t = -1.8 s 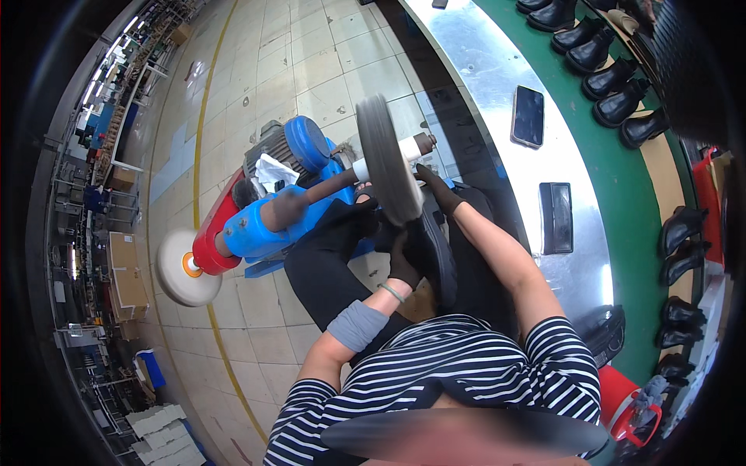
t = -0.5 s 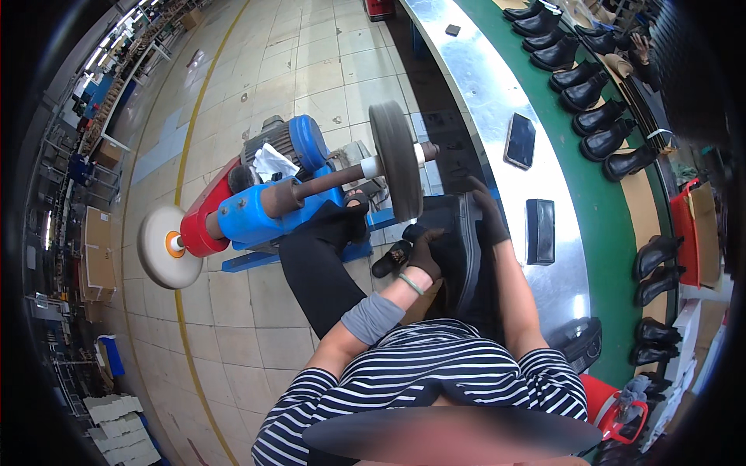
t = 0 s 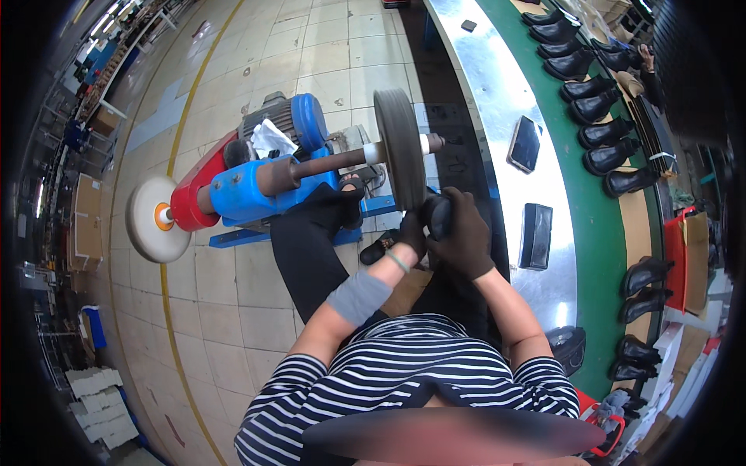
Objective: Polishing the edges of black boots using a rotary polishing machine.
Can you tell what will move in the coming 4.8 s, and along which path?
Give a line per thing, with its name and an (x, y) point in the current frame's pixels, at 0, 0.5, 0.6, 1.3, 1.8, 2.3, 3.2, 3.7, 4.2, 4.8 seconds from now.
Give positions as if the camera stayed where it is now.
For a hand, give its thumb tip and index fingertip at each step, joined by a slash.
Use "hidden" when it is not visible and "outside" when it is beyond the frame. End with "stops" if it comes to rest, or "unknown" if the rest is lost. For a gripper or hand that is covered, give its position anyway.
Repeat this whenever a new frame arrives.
black leather ankle boot: (437, 219) (431, 224) (438, 230) (422, 223) (424, 226) (436, 243) (395, 227) (419, 247) (650, 214) (647, 257)
left hand: (425, 203)/(436, 197) (424, 207)/(439, 204) (421, 204)/(436, 200) (411, 207)/(407, 189) (400, 199)/(415, 195) (402, 205)/(423, 206) (372, 196)/(385, 191) (343, 203)/(372, 190) (437, 230)/(469, 231) (446, 254)/(454, 248)
right hand: (430, 231)/(449, 190) (439, 263)/(446, 227) (459, 265)/(471, 233) (445, 233)/(445, 207) (448, 244)/(456, 216) (460, 268)/(471, 246) (427, 237)/(419, 217) (458, 256)/(482, 239) (620, 245)/(619, 217) (612, 222)/(602, 215)

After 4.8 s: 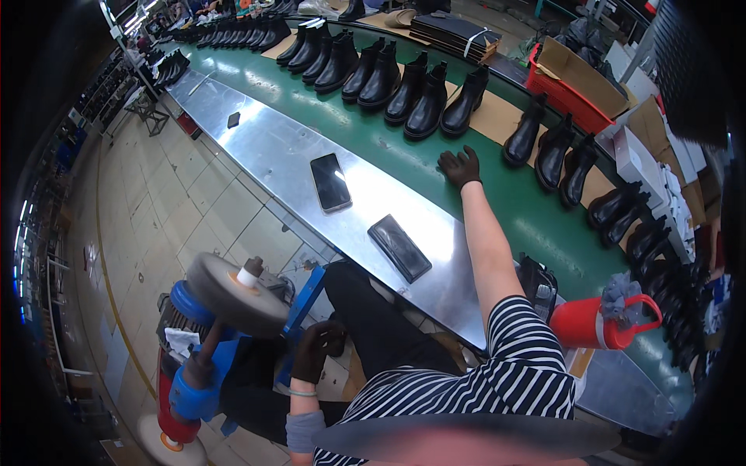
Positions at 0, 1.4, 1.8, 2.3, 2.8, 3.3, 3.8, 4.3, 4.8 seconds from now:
black leather ankle boot: (464, 104) (324, 329) (315, 339) (317, 341) (318, 345) (310, 340) (314, 347) (324, 323) (343, 328)
left hand: (332, 335)/(336, 324) (322, 314)/(317, 303) (292, 308)/(285, 298) (293, 322)/(287, 317) (284, 323)/(291, 310) (276, 321)/(286, 309) (287, 326)/(297, 315) (275, 319)/(293, 307) (271, 321)/(289, 301)
right hand: (470, 146)/(459, 148) (309, 280)/(309, 277) (275, 288)/(273, 297) (286, 274)/(277, 294) (284, 275)/(277, 292) (289, 261)/(277, 279) (292, 298)/(281, 300) (326, 325)/(316, 327) (382, 353)/(371, 341)

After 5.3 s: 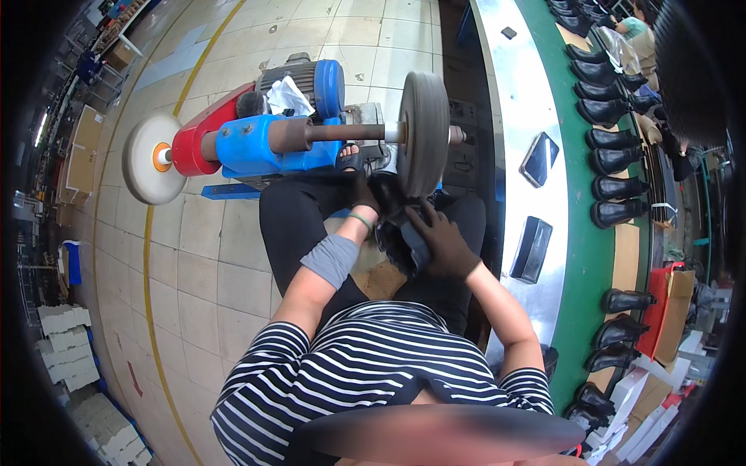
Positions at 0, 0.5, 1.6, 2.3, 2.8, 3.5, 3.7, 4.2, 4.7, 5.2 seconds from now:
black leather ankle boot: (400, 227) (437, 238) (405, 218) (398, 229) (411, 234) (410, 232) (409, 233) (423, 232) (450, 226) (417, 214)
left hand: (363, 165)/(380, 160) (386, 183)/(403, 183) (409, 201)/(417, 199) (403, 195)/(412, 198) (401, 206)/(411, 206) (395, 218)/(404, 213) (396, 223)/(404, 217) (419, 228)/(424, 223) (431, 220)/(437, 220) (436, 206)/(439, 199)
right hand: (431, 262)/(414, 210) (449, 281)/(458, 230) (429, 184)/(419, 177) (417, 182)/(423, 175) (442, 190)/(440, 176) (421, 178)/(421, 157) (421, 167)/(414, 154) (451, 175)/(444, 161) (476, 209)/(485, 188) (418, 231)/(436, 191)

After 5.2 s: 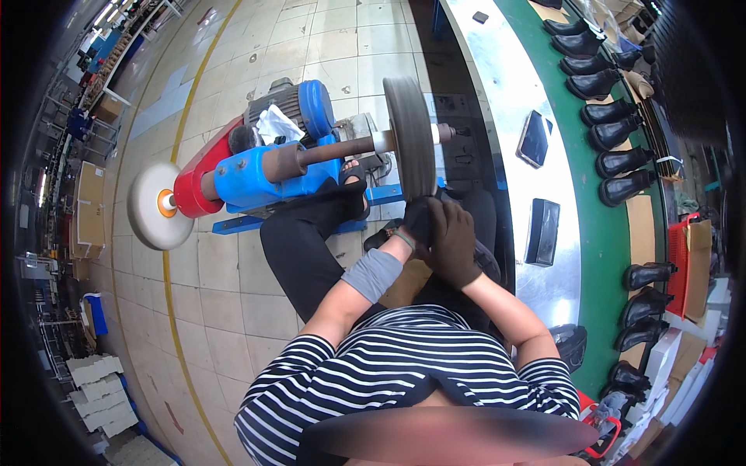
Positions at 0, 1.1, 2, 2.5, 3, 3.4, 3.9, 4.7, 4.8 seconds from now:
black leather ankle boot: (427, 221) (407, 213) (473, 213) (651, 253) stops
black rectangular polishing wax block: (542, 232) (542, 232) (542, 232) (542, 232) (566, 221) (588, 213) (440, 213) (423, 214) (425, 214)
left hand: (444, 211)/(446, 204) (383, 209)/(383, 199) (461, 223)/(478, 204) (491, 258)/(502, 256) (446, 254)/(452, 239) (436, 247)/(444, 235) (441, 232)/(447, 218) (428, 224)/(436, 210) (429, 224)/(437, 210)
right hand: (427, 242)/(440, 200) (442, 228)/(440, 211) (488, 283)/(518, 243) (634, 267)/(628, 252) (554, 226)/(579, 225) (574, 210)/(589, 214) (415, 238)/(436, 215) (406, 227)/(434, 207) (406, 227)/(435, 206)

